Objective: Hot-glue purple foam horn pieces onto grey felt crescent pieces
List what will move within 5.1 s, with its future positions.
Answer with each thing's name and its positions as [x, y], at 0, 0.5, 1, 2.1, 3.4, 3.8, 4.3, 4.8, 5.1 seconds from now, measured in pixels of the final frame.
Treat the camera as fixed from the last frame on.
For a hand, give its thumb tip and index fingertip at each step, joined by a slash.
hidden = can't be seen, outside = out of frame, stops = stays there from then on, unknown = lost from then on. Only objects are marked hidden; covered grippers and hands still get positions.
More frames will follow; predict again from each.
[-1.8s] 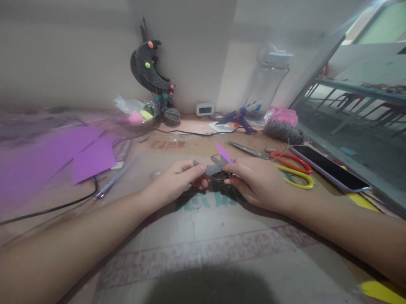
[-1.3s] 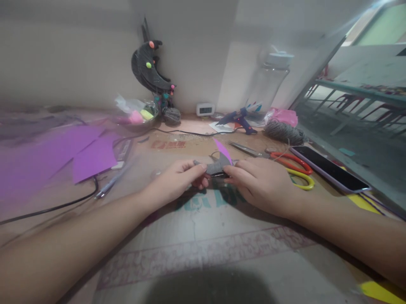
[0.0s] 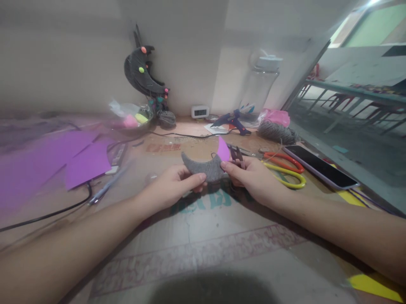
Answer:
purple crescent wrapped in grey yarn: [210, 169] [209, 169] [202, 162] [203, 163] [202, 165] [211, 170] [212, 168] [213, 168] [215, 164]
pink thread snips: [236, 156] [235, 158] [226, 173] [218, 173] [237, 164] [239, 154] [239, 153] [240, 151] [246, 148]
left hand: [207, 177]/[201, 190] [206, 175]/[202, 188] [201, 167]/[199, 180] [201, 168]/[199, 179] [199, 168]/[197, 181] [209, 180]/[207, 185] [203, 173]/[200, 186] [202, 166]/[202, 183] [204, 165]/[201, 171]
right hand: [220, 165]/[228, 174] [218, 165]/[227, 175] [225, 180]/[220, 169] [224, 177]/[221, 170] [224, 171]/[228, 163] [223, 160]/[222, 165] [224, 158]/[234, 166] [227, 157]/[240, 167] [230, 155]/[238, 166]

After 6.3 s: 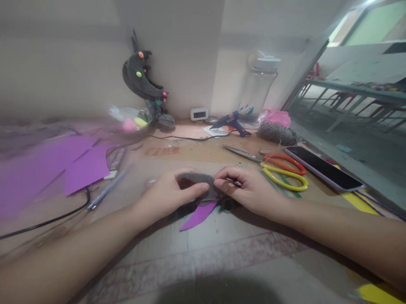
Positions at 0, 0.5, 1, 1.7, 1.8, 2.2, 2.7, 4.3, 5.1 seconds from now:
purple crescent wrapped in grey yarn: [205, 186] [202, 183] [204, 185] [203, 182] [204, 182] [205, 183] [205, 182] [188, 167] [192, 164]
pink thread snips: [227, 185] [223, 168] [221, 175] [222, 166] [222, 169] [220, 173] [218, 173] [221, 160] [221, 160]
grey yarn strand: hidden hidden hidden hidden hidden hidden hidden [301, 145] [200, 215]
left hand: [208, 185]/[207, 186] [203, 179]/[206, 175] [204, 181]/[208, 179] [203, 177]/[205, 173] [203, 178]/[204, 173] [203, 178]/[205, 174] [203, 178]/[205, 174] [183, 155]/[180, 167] [190, 157]/[186, 171]
right hand: [214, 183]/[216, 190] [223, 173]/[215, 168] [220, 178]/[211, 174] [222, 170]/[213, 168] [222, 172]/[214, 169] [221, 176]/[212, 172] [220, 174]/[211, 173] [291, 132]/[294, 138] [221, 219]/[213, 222]

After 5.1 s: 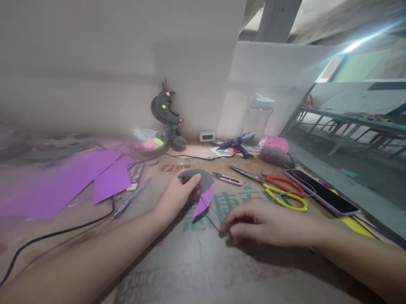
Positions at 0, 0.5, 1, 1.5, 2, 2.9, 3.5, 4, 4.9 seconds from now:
blue hot glue gun: [236, 145] [236, 145] [234, 145] [256, 153] [246, 199] [241, 202] [242, 201] [244, 199] [248, 194]

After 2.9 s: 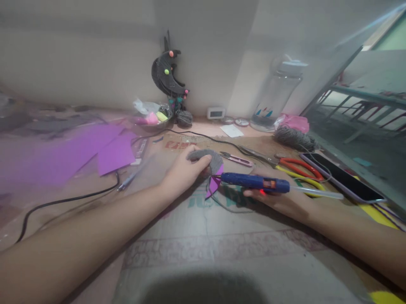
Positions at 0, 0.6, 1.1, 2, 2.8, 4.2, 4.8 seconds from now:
blue hot glue gun: [258, 182] [260, 181] [262, 179] [266, 174] [267, 171] [244, 124] [249, 123]
grey yarn strand: [226, 209] [226, 209] [226, 209] [226, 209] [226, 209] [226, 209] [230, 196]
right hand: [242, 191]/[254, 192] [244, 189]/[256, 191] [245, 187]/[257, 190] [248, 183]/[255, 184] [249, 178]/[254, 178] [248, 129]/[251, 126] [228, 203]/[230, 192]

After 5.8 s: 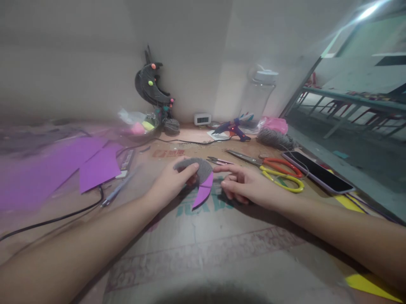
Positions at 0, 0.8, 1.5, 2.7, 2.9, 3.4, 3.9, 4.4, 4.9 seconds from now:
purple crescent wrapped in grey yarn: [204, 170] [210, 178] [210, 180] [210, 178] stops
grey yarn strand: [219, 186] [220, 181] [219, 186] [219, 179] [218, 183] [219, 180] [221, 177] [219, 180] [217, 182]
left hand: [199, 165]/[196, 170] [205, 175]/[203, 178] [205, 175]/[203, 180] [212, 184]/[200, 194] [210, 180]/[197, 195] [211, 183]/[200, 194] stops
right hand: [218, 184]/[211, 172] [220, 180]/[221, 183] [216, 190]/[215, 187] [219, 179]/[221, 188] [218, 187]/[216, 182] [219, 184]/[220, 188] [225, 177]/[220, 165] [218, 184]/[213, 166] [216, 185]/[216, 188]

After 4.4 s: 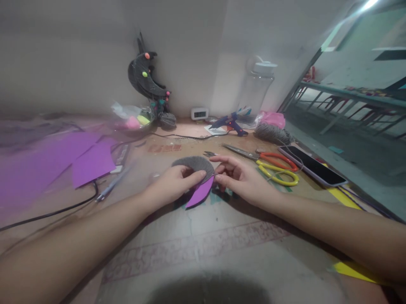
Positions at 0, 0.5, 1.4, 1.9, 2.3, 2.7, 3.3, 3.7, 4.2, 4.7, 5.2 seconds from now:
grey yarn strand: [216, 174] [214, 177] [233, 159] [220, 174] [229, 174] [213, 182] [220, 176] [219, 180] [222, 174] stops
left hand: [207, 172]/[199, 185] [208, 174]/[197, 186] [205, 167]/[195, 180] [202, 165]/[197, 177] [204, 167]/[194, 181] [209, 171]/[203, 175] [207, 171]/[203, 185] [210, 173]/[207, 173] [204, 166]/[196, 182] [207, 170]/[203, 179] [209, 176]/[202, 185]
right hand: [214, 178]/[209, 160] [213, 179]/[212, 182] [236, 157]/[237, 158] [219, 174]/[216, 156] [230, 174]/[235, 181] [209, 185]/[211, 193] [212, 175]/[220, 191] [209, 185]/[217, 195] [222, 174]/[229, 185] [218, 175]/[213, 172] [219, 175]/[217, 180]

